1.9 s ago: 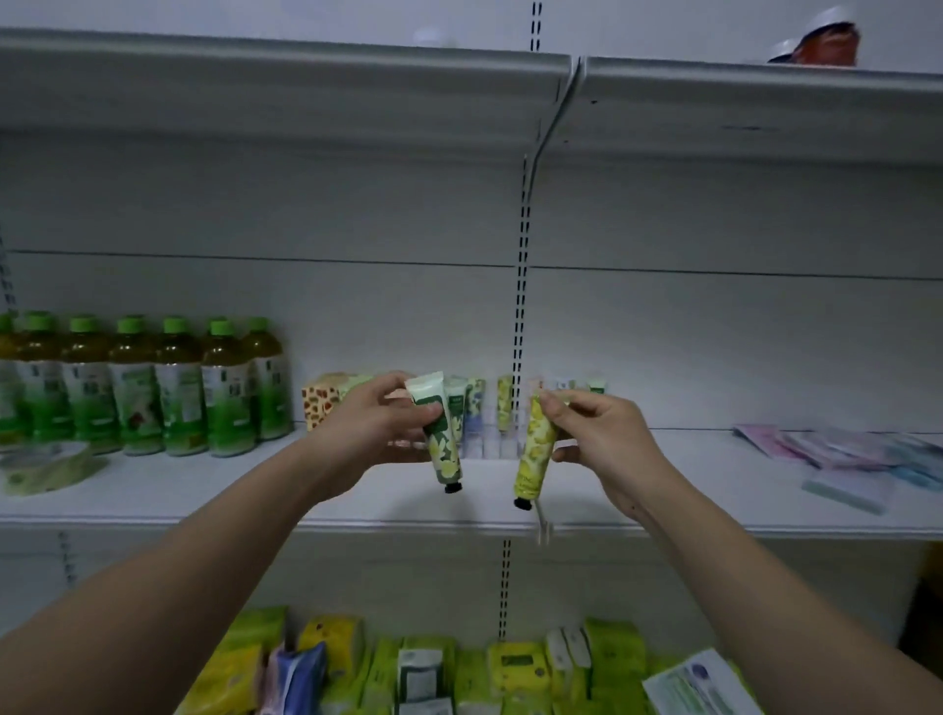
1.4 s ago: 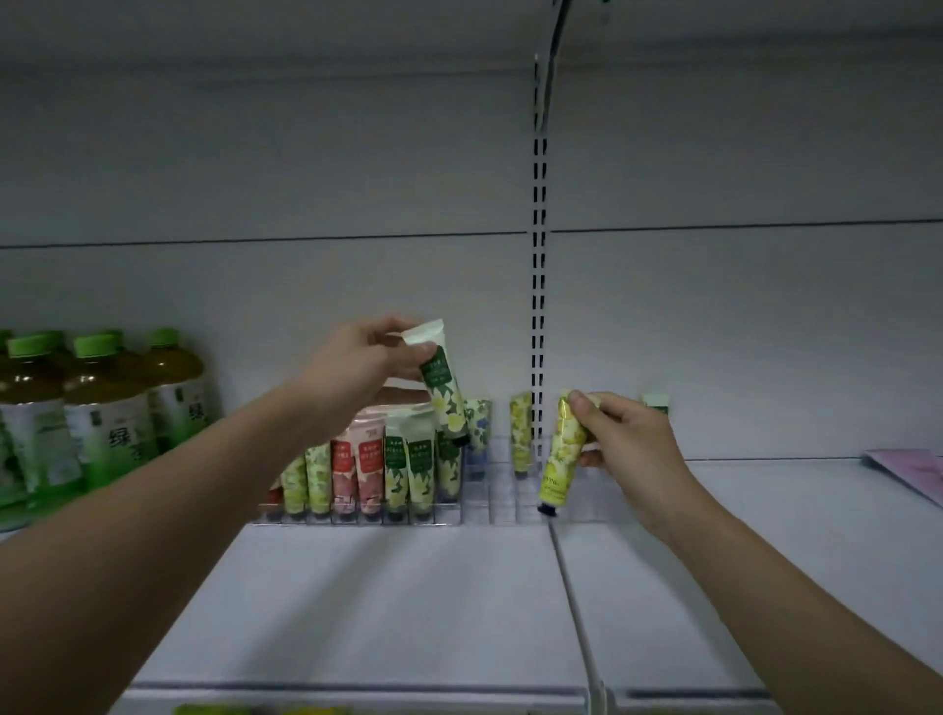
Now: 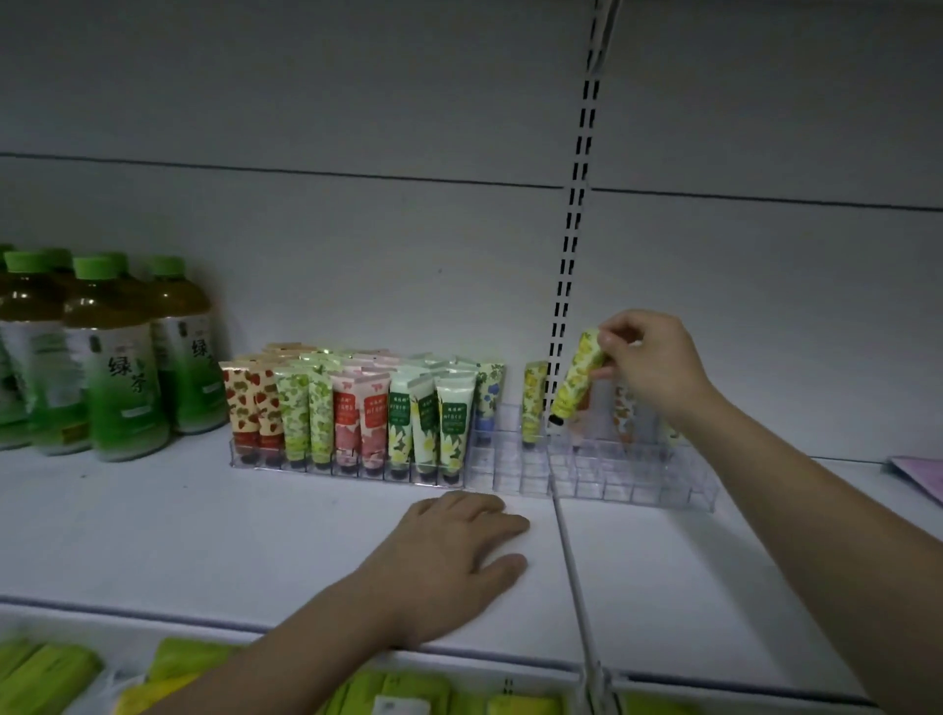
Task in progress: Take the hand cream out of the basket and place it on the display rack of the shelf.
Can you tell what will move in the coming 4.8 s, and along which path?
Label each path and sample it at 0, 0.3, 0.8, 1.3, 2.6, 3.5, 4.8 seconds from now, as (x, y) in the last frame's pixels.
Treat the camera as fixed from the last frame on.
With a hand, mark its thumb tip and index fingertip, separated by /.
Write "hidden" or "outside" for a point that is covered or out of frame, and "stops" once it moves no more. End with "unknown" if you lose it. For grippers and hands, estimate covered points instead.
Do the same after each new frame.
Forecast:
yellow hand cream tube: (578, 376) (571, 365) (553, 394) (552, 402) hidden hidden (558, 412)
blue floral hand cream tube: hidden hidden hidden hidden hidden outside (402, 618)
left hand: (524, 549)/(534, 505) (527, 557)/(539, 511) (526, 558)/(537, 510) (526, 552)/(533, 506) outside outside (409, 611)/(438, 567)
right hand: (605, 335)/(597, 338) (586, 321)/(578, 323) (569, 356)/(560, 354) (572, 353)/(561, 350) outside outside outside

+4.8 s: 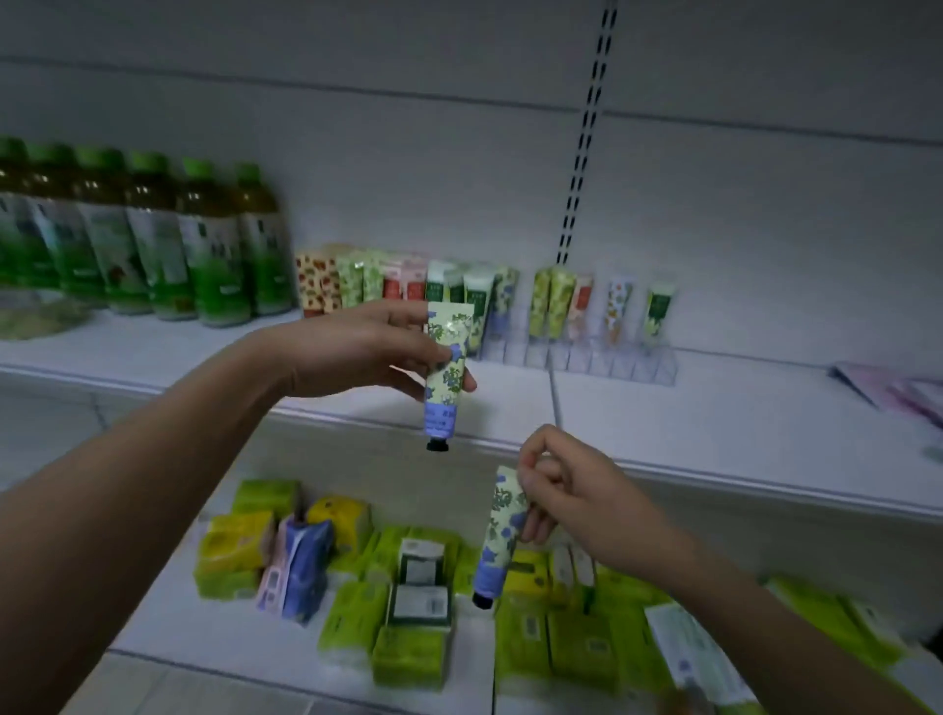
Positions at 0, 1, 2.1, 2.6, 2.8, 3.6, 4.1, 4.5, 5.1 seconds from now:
blue floral hand cream tube: (445, 374) (511, 221) (505, 251) (505, 247) (504, 253) (505, 293) (504, 296) (504, 296) hidden
blue floral hand cream tube: (501, 535) (557, 253) (524, 269) (523, 285) (523, 293) stops
left hand: (451, 364)/(467, 353) (513, 200)/(512, 191) (505, 233)/(508, 225) (506, 232)/(510, 225) (507, 237)/(509, 230) (511, 280)/(510, 267) (524, 240)/(509, 220) (451, 377)/(450, 361) outside
right hand: (521, 473)/(524, 480) (574, 203)/(564, 213) (545, 235)/(534, 241) (544, 258)/(529, 263) (542, 265)/(528, 271) (563, 222)/(562, 233) (559, 216)/(563, 228) (478, 397)/(476, 394) outside

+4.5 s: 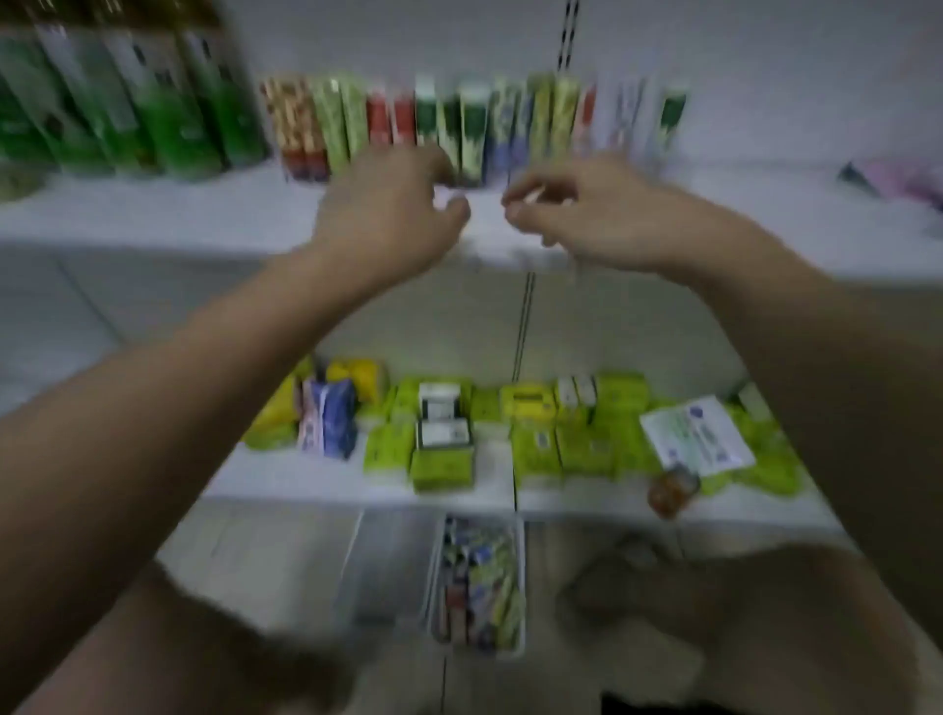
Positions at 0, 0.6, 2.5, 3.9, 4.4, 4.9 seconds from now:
blue floral hand cream tube: hidden hidden (494, 549) (490, 87) (514, 45) (507, 78)
blue floral hand cream tube: hidden (482, 553) (519, 529) (576, 101) (543, 66) (524, 119)
left hand: (470, 188)/(463, 177) (430, 591)/(429, 598) (497, 583)/(490, 567) (500, 76)/(491, 35) (513, 2)/outside (513, 38)/(515, 35)
right hand: (501, 202)/(496, 206) (500, 564)/(512, 569) (522, 512)/(522, 521) (588, 61)/(586, 51) (558, 33)/(556, 28) (534, 85)/(526, 88)

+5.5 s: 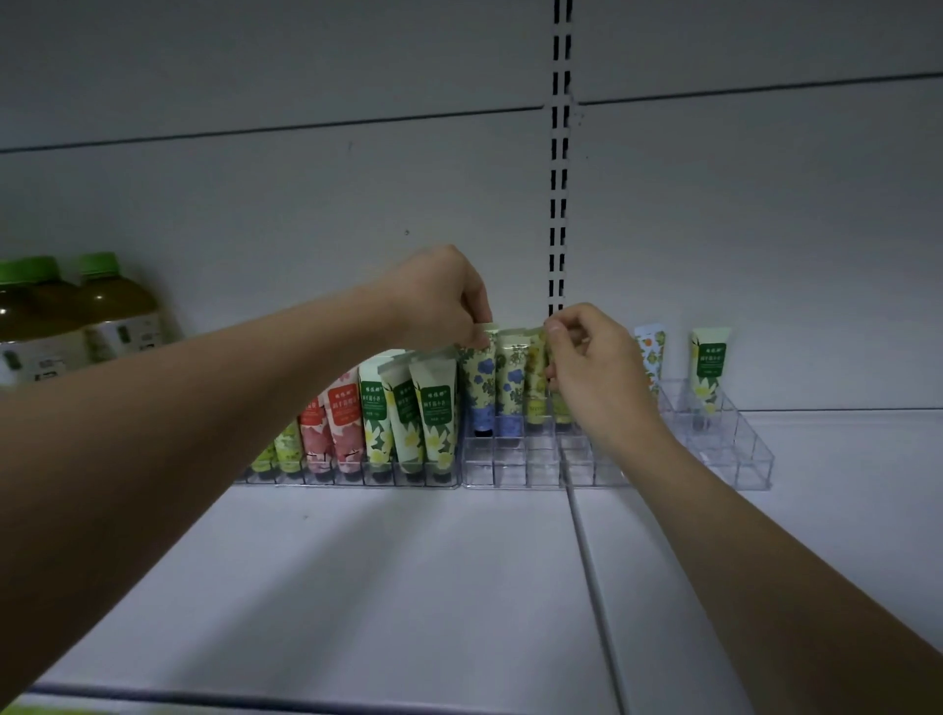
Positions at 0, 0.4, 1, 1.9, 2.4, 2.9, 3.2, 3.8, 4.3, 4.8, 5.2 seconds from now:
blue floral hand cream tube: (482, 380) (479, 407) (468, 400) hidden hidden hidden hidden hidden hidden hidden hidden
left hand: (489, 334)/(489, 328) (486, 359)/(492, 341) (461, 405)/(441, 352) outside outside outside outside outside outside unknown
right hand: (556, 320)/(542, 323) (549, 331)/(536, 333) (491, 402)/(500, 409) outside outside outside outside outside outside outside unknown

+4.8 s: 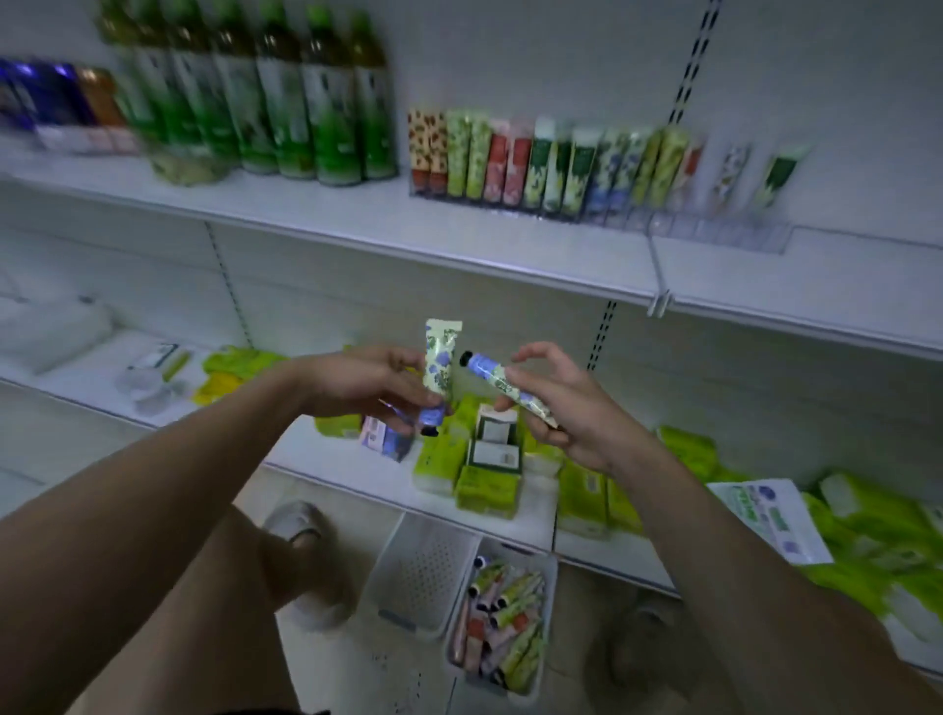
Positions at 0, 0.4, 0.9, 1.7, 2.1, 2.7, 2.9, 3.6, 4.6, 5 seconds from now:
blue floral hand cream tube: (438, 374) (494, 132) (631, 60) (619, 116) (617, 129) (606, 173) stops
blue floral hand cream tube: (510, 389) (612, 201) (757, 79) (647, 137) (632, 164) stops
left hand: (447, 409)/(438, 395) (501, 135)/(492, 136) (637, 56)/outside (624, 86)/(624, 73) (620, 104)/(622, 88) (617, 142)/(619, 127) (616, 144)/(619, 129) (629, 113)/(608, 86) (465, 594)/(472, 592) (484, 564)/(488, 546)
right hand: (506, 374)/(512, 362) (600, 202)/(606, 195) (778, 58)/(774, 58) (652, 113)/(654, 115) (632, 140)/(638, 131) (664, 105)/(671, 127) (672, 114)/(671, 141) (686, 89)/(686, 106) (559, 603)/(567, 607) (520, 586)/(517, 585)

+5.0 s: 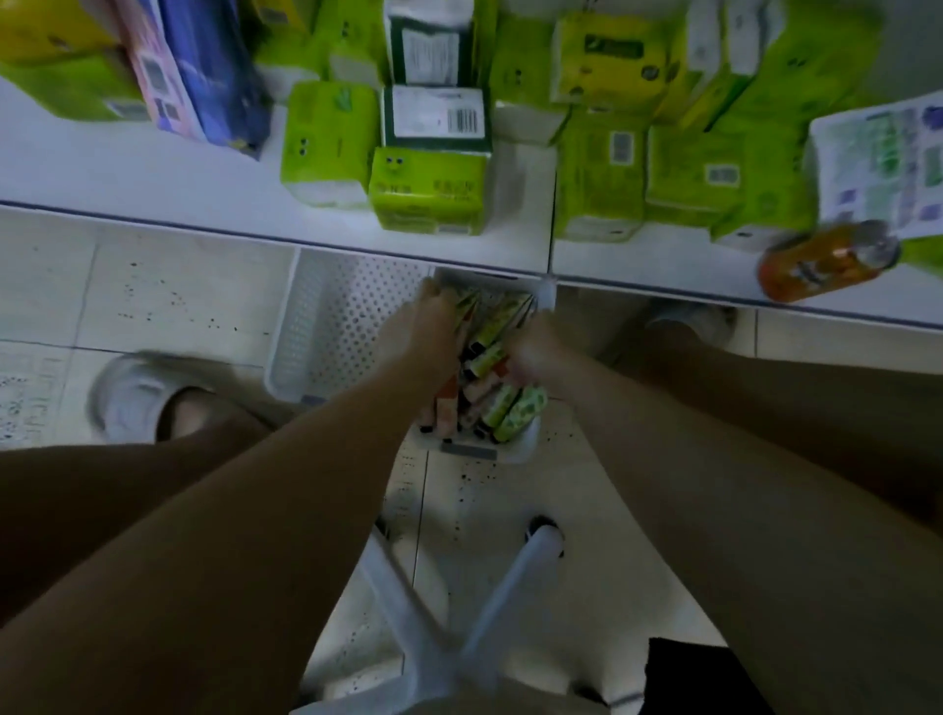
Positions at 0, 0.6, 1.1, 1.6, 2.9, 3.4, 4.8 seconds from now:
blue floral hand cream tube: hidden (467, 308) (466, 298) (373, 147) hidden hidden hidden
yellow hand cream tube: (491, 355) (488, 355) (479, 331) (495, 250) hidden hidden hidden
left hand: (445, 326)/(447, 294) (449, 319)/(446, 306) (441, 328)/(429, 303) (367, 242)/(336, 180) unknown
right hand: (503, 340)/(499, 338) (496, 352)/(501, 357) (495, 318)/(492, 316) (536, 101)/(499, 141) unknown

